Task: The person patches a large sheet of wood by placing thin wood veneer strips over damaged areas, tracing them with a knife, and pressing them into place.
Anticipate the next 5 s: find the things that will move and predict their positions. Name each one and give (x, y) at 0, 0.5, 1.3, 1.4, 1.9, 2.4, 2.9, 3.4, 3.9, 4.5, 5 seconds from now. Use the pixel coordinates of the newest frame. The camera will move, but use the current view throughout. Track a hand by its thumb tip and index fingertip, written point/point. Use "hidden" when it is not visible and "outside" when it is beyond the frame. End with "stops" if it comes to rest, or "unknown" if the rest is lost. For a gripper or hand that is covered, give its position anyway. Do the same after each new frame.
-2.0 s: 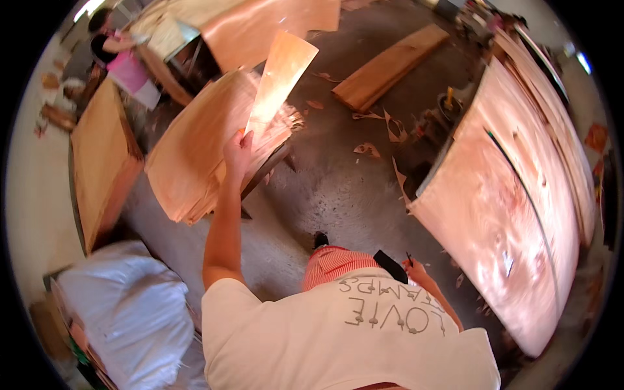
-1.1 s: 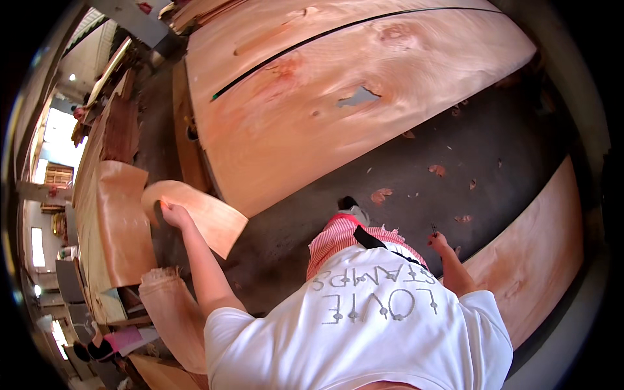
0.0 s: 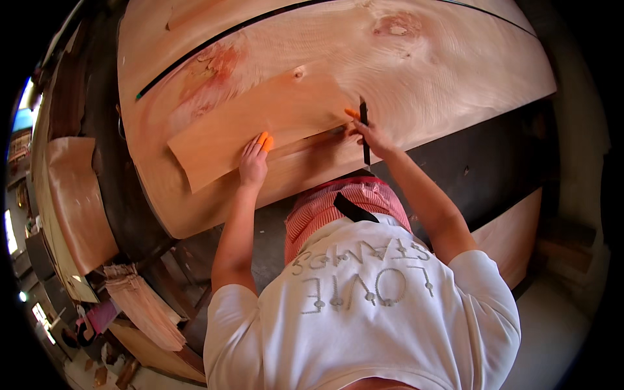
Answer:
thin wood veneer strip: (261, 119) (265, 122) (269, 135) (272, 131) (272, 136) (273, 136) (264, 138) (268, 134) (275, 136) (273, 132) (272, 131)
black knife: (365, 131) (370, 114) (305, 152) (273, 148) (300, 161) (370, 121) (287, 125) (277, 112) (318, 96) (363, 140) (382, 125)
left hand: (263, 149)/(268, 138) (262, 153)/(265, 140) (243, 152)/(230, 140) (244, 148)/(233, 136) (258, 147)/(232, 138) (257, 149)/(231, 139) (258, 149)/(231, 139) (258, 148)/(230, 138) (279, 136)/(270, 118) stops
right hand: (354, 119)/(347, 114) (356, 113)/(351, 114) (319, 162)/(309, 149) (289, 157)/(280, 145) (316, 166)/(306, 157) (388, 113)/(379, 117) (307, 112)/(294, 120) (297, 96)/(284, 107) (328, 98)/(322, 90) (369, 161)/(368, 151) (375, 132)/(375, 127)

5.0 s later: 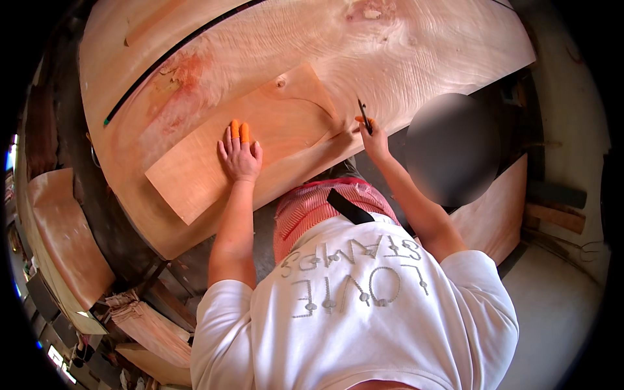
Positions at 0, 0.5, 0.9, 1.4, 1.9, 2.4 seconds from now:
thin wood veneer strip: (249, 136) (243, 137) (242, 132) (226, 152) (188, 61) (231, 30)
black knife: (365, 117) (340, 90) (338, 113) (331, 117) stops
left hand: (256, 143)/(244, 125) (258, 143)/(245, 126) (259, 143)/(245, 126) (217, 195)/(213, 173) (159, 121)/(152, 108) (301, 157)/(291, 130)
right hand: (358, 126)/(358, 119) (333, 104)/(337, 100) (330, 101)/(319, 104) (329, 106)/(315, 110) stops

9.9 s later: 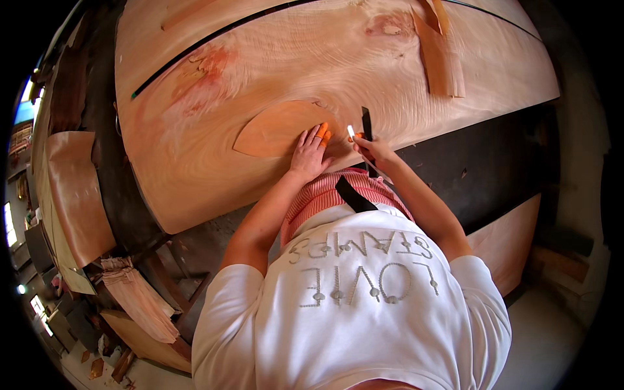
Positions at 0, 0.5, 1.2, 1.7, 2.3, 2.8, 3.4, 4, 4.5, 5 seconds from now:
black knife: (369, 138) (357, 126) (379, 129) (367, 120) (408, 161) (432, 150) (366, 143) (355, 131) (349, 126) (338, 115)
white tape strip: (359, 146) (361, 139) (364, 129) (347, 121) (386, 146) (418, 140) (353, 146) (347, 142) (337, 123) (328, 119)
left hand: (332, 158)/(328, 134) (338, 153)/(340, 127) (334, 150)/(334, 128) (316, 128)/(310, 103) (313, 127)/(308, 103) (313, 144)/(307, 119) (303, 147)/(297, 123) (304, 148)/(299, 124) (301, 145)/(298, 123) (314, 131)/(312, 119)
right hand: (356, 138)/(355, 146) (344, 130)/(343, 135) (366, 133)/(364, 136) (354, 118)/(354, 126) (414, 144)/(411, 142) (419, 146)/(417, 147) (353, 141)/(352, 147) (342, 126)/(339, 129) (335, 121)/(336, 126) (323, 113)/(327, 120)

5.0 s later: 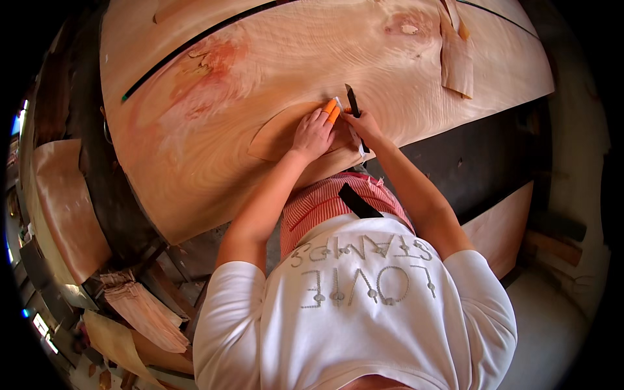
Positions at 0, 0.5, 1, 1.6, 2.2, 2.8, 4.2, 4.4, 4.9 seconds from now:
black knife: (357, 115) (369, 125) (408, 142) (275, 140) (265, 135) (362, 152) (331, 108) (311, 104) (320, 100)
white tape strip: (347, 119) (349, 118) (395, 134) (258, 149) (265, 144) (341, 147) (313, 114) (294, 110) (319, 112)
left hand: (332, 132)/(330, 119) (330, 129)/(333, 115) (304, 153)/(297, 135) (272, 171)/(255, 156) (276, 169)/(253, 150) (327, 193)/(326, 174) (305, 144)/(291, 123) (302, 141)/(290, 120) (293, 134)/(291, 121)
right hand: (342, 113)/(344, 120) (356, 129)/(356, 134) (398, 142)/(389, 142) (266, 151)/(273, 155) (278, 140)/(279, 134) (345, 154)/(347, 159) (321, 120)/(322, 121) (301, 117)/(307, 118) (326, 113)/(332, 112)

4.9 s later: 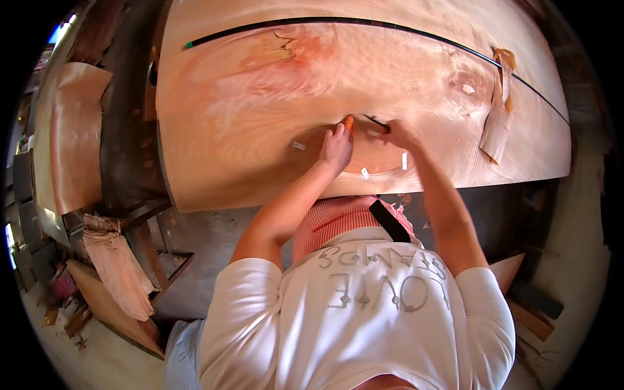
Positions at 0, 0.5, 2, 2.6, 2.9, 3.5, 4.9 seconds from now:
thin wood veneer strip: (498, 112) (498, 112) (498, 112) (497, 116) (503, 124) (467, 113) (439, 91)
black knife: (378, 124) (437, 234) (497, 162) (501, 157) (514, 159) (500, 142) (477, 137)
white tape strip: (373, 134) (425, 233) (494, 159) (493, 148) (492, 142) (489, 125) (473, 132)
large wood veneer sheet: (371, 80) (390, 80) (447, 102) (440, 89) stops
left hand: (346, 145)/(348, 132) (340, 148)/(343, 131) (425, 160)/(424, 134) (451, 152)/(449, 130) (474, 136)/(480, 106) (462, 94)/(449, 95) (449, 156)/(451, 131)
right hand: (380, 137)/(385, 139) (428, 234)/(421, 234) (501, 171)/(499, 165) (495, 153)/(493, 153) (510, 164)/(501, 156) (498, 130)/(491, 130) (480, 144)/(481, 130)

